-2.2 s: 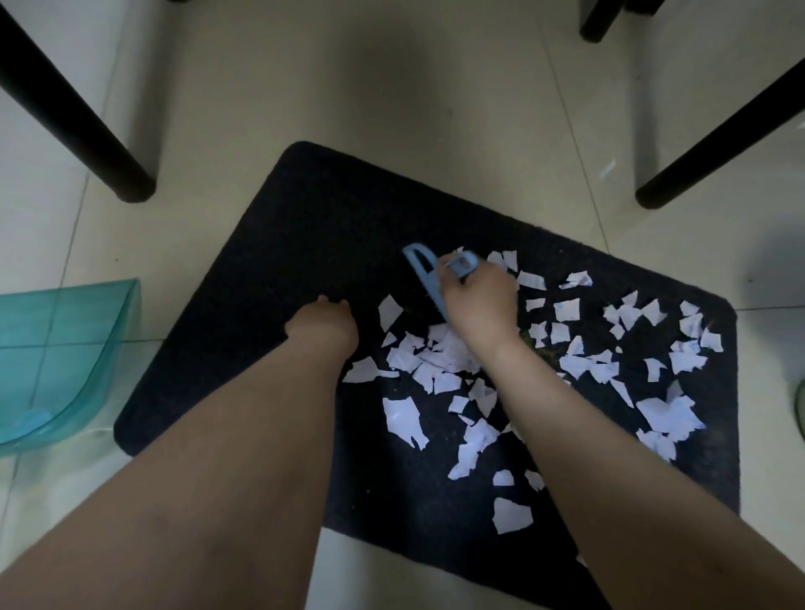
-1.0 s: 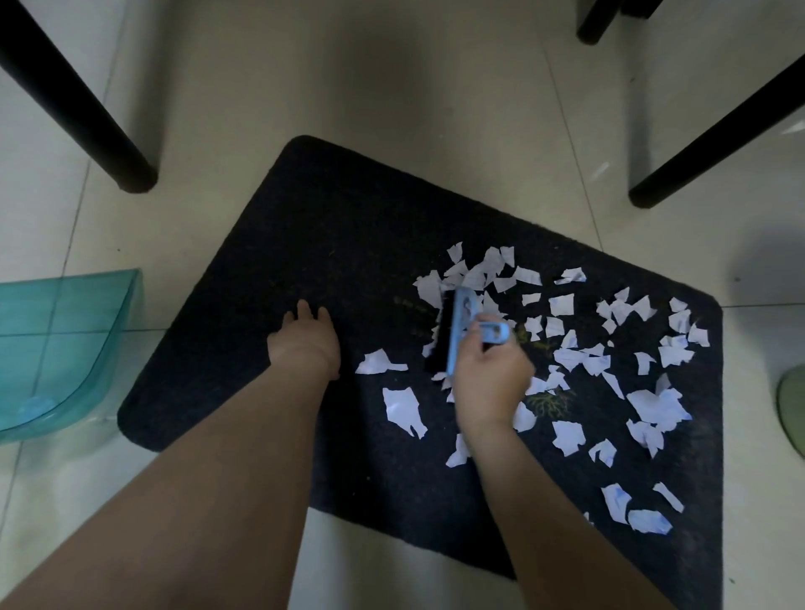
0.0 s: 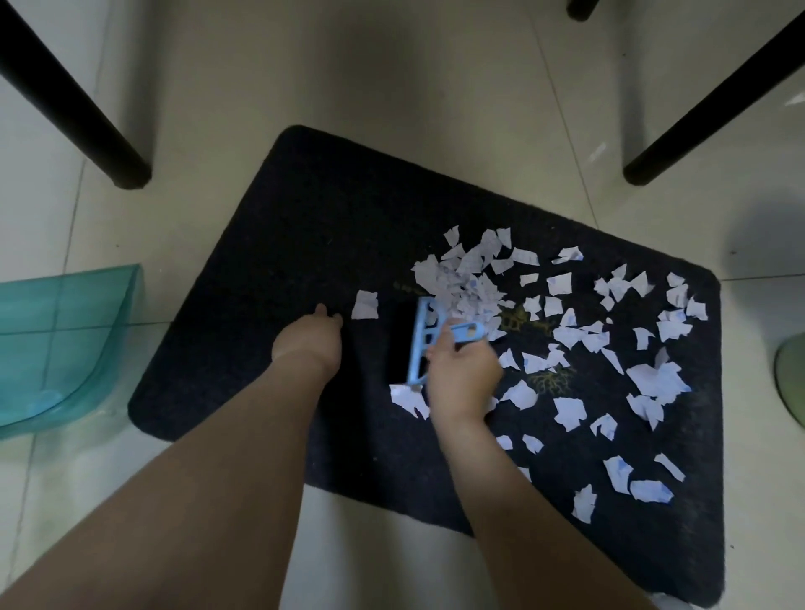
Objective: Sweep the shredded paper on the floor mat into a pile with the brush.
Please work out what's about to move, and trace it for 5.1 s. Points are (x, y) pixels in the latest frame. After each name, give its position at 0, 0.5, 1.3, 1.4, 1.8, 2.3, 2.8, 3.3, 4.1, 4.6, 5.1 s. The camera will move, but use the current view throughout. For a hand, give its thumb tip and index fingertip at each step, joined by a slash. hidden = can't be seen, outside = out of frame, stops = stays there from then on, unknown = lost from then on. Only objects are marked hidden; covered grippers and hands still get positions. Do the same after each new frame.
small blue hand brush: (425, 340) (392, 313) (477, 349) (487, 337) (476, 336) (537, 199) (494, 248) (494, 223) (608, 194) (584, 241) (571, 250)
white shredded paper scraps: (475, 299) (477, 305) (488, 299) (482, 290) (490, 286) (483, 306) (479, 310) (475, 312) (480, 309) (484, 312) (502, 326)
left hand: (319, 343)/(337, 305) (313, 340)/(315, 309) (319, 343)/(318, 310) (320, 344)/(316, 321) (352, 340)/(340, 313) (408, 270)/(406, 228) (398, 275)/(395, 246) (398, 272)/(397, 248) (398, 274)/(397, 244) (408, 264)/(396, 265) (488, 283)/(491, 256)
right hand: (444, 326)/(437, 331) (413, 285)/(403, 306) (490, 336)/(480, 334) (506, 321)/(495, 317) (487, 329)/(475, 320) (549, 200)/(541, 193) (501, 252)/(489, 240) (499, 224)/(489, 218) (617, 191)/(609, 181) (593, 238)/(584, 232) (575, 251)/(564, 244)

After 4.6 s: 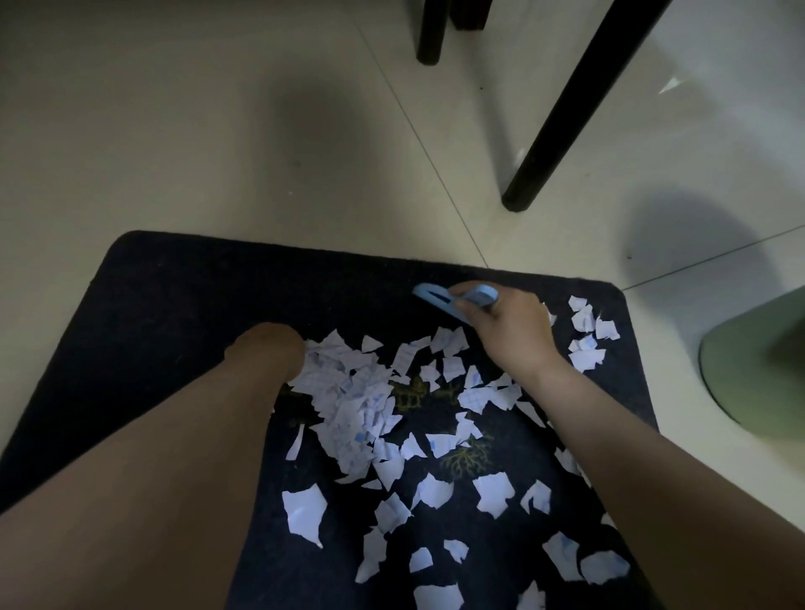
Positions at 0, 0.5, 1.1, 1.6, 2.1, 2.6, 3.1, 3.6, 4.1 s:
small blue hand brush: (453, 301) (444, 312) (457, 328) (541, 283) (559, 282) (586, 281) (541, 327) (516, 364) (639, 291)
white shredded paper scraps: (361, 409) (385, 420) (392, 411) (447, 407) (457, 404) (458, 403) (461, 410) (456, 417) (368, 365)
left hand: (282, 361)/(273, 361) (380, 357)/(383, 322) (371, 357)/(389, 312) (429, 350)/(443, 326) (423, 350)/(445, 326) (422, 351)/(442, 325) (422, 354)/(440, 323) (425, 352)/(443, 318) (496, 363)/(511, 342)
right hand: (460, 297)/(451, 290) (447, 313)/(436, 305) (464, 329)/(453, 317) (548, 290)/(540, 278) (565, 285)/(556, 275) (588, 268)/(579, 264) (552, 321)/(539, 318) (526, 357)/(512, 349) (645, 293)/(639, 281)

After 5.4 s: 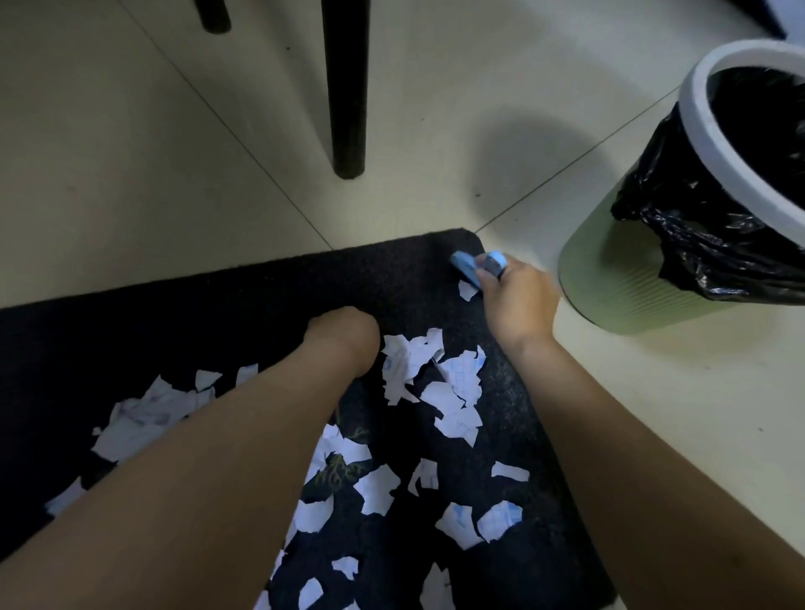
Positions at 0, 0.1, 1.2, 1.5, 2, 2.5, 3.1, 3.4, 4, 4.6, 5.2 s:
small blue hand brush: (475, 267) (456, 289) (402, 348) (447, 316) (411, 316) (421, 322) (418, 337) (356, 375) (381, 381) (337, 400) (280, 391)
white shredded paper scraps: (327, 443) (327, 442) (335, 448) (308, 438) (285, 442) (289, 440) (291, 445) (290, 446) (289, 442) (270, 462) (230, 477)
left hand: (339, 351)/(344, 345) (336, 356)/(341, 347) (338, 354)/(358, 317) (303, 354)/(304, 348) (281, 369)/(292, 345) (273, 371)/(284, 354) (270, 376)/(291, 341) (273, 376)/(293, 341) (269, 376)/(293, 337) (275, 382)/(294, 337) (276, 361)/(278, 336)
right hand: (483, 264)/(476, 265) (462, 283)/(456, 287) (407, 345)/(402, 333) (452, 312)/(453, 304) (417, 311)/(417, 301) (425, 313)/(422, 313) (423, 330)/(419, 326) (358, 369)/(360, 365) (392, 375)/(390, 371) (349, 394)/(346, 394) (283, 397)/(281, 398)

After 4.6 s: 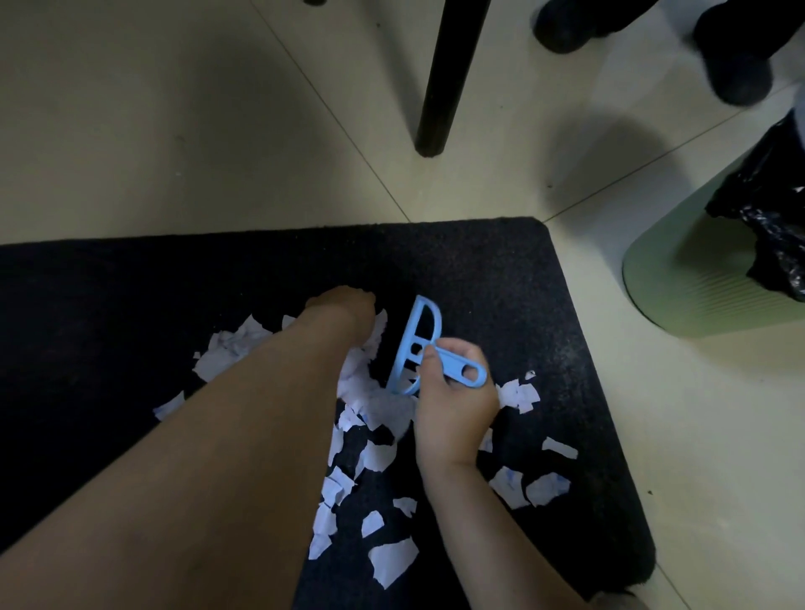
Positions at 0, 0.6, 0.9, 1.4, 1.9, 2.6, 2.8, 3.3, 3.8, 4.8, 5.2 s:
small blue hand brush: (425, 351) (374, 337) (464, 327) (523, 349) (486, 374) (429, 381) (499, 384) (606, 383) (610, 403) (478, 359) (518, 357)
white shredded paper scraps: (362, 396) (327, 404) (355, 397) (388, 408) (385, 407) (271, 364) (267, 364) (303, 388) (305, 388) (301, 380) (313, 381)
left hand: (350, 335)/(366, 297) (355, 316)/(354, 294) (351, 330)/(371, 296) (380, 353)/(403, 321) (375, 355)/(397, 323) (378, 356)/(395, 325) (379, 360)/(401, 324) (423, 386)/(449, 359) (422, 389)/(441, 355) (370, 358)/(373, 345) (315, 427)/(325, 402)
right hand: (435, 347)/(435, 346) (375, 342)/(375, 342) (476, 325)/(477, 325) (531, 353)/(533, 366) (492, 385)/(491, 364) (429, 398)/(426, 369) (506, 397)/(510, 370) (612, 398)/(625, 374) (613, 423)/(620, 393) (485, 366)/(471, 357) (520, 370)/(524, 358)

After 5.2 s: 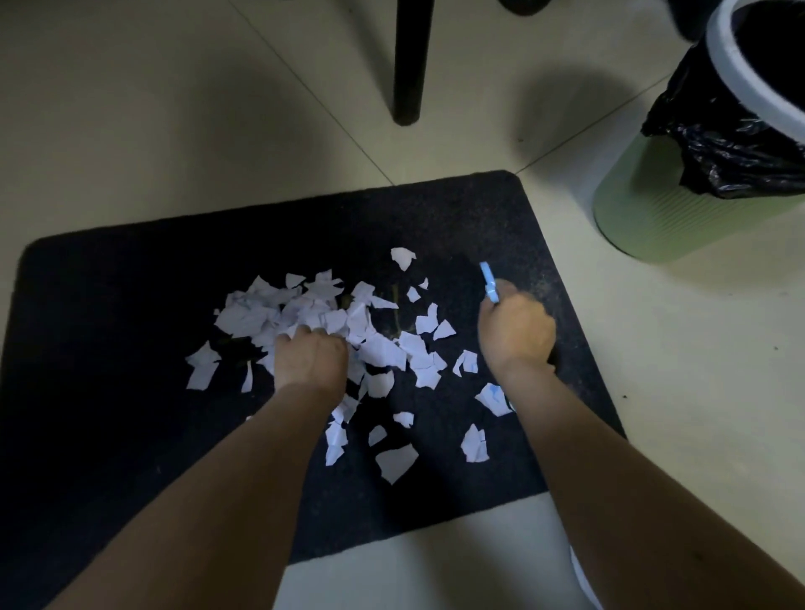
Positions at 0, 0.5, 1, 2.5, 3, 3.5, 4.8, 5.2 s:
small blue hand brush: (489, 284) (458, 293) (439, 288) (422, 314) (397, 324) (408, 235) (371, 293) (405, 288)
white shredded paper scraps: (314, 321) (311, 339) (305, 341) (303, 339) (301, 340) (306, 332) (294, 336) (292, 337)
left hand: (320, 358)/(328, 341) (302, 393)/(313, 382) (316, 406)/(316, 403) (318, 402)/(318, 406) (320, 401)/(320, 401) (320, 395)/(317, 390) (316, 404)/(313, 401) (315, 412)/(313, 405)
right hand: (491, 294)/(496, 286) (461, 304)/(468, 291) (442, 293)/(445, 299) (425, 315)/(433, 347) (397, 327)/(402, 343) (411, 238)/(421, 240) (371, 287)/(387, 322) (405, 281)/(423, 319)

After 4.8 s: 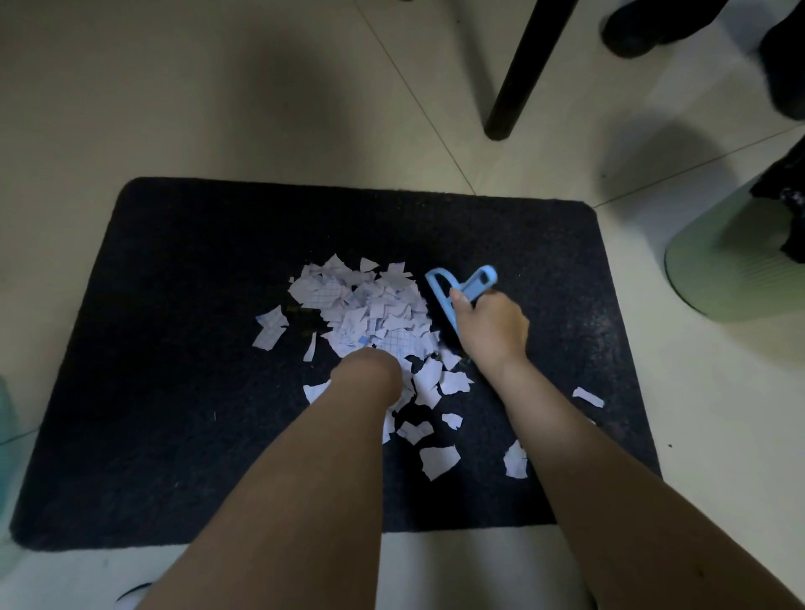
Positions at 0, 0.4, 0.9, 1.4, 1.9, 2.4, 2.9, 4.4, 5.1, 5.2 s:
small blue hand brush: (457, 292) (493, 294) (527, 327) (636, 385) (586, 398) (546, 373) (534, 352) (453, 333) (506, 350) (531, 370)
white shredded paper scraps: (375, 317) (374, 317) (373, 322) (379, 329) (390, 329) (380, 327) (356, 317) (368, 320) (357, 321) (355, 319)
left hand: (373, 386)/(366, 383) (371, 393)/(366, 386) (383, 396)/(382, 386) (475, 435)/(490, 403) (475, 443)/(486, 415) (454, 448)/(463, 425) (370, 402)/(365, 346) (379, 437)/(332, 406) (375, 432)/(337, 391) (376, 434)/(333, 391)
right hand: (457, 286)/(466, 322) (493, 287)/(505, 327) (530, 317)/(528, 362) (643, 383)/(633, 411) (590, 392)/(579, 423) (547, 381)/(543, 396) (535, 362)/(529, 377) (451, 340)/(451, 359) (510, 341)/(503, 379) (541, 361)/(531, 400)

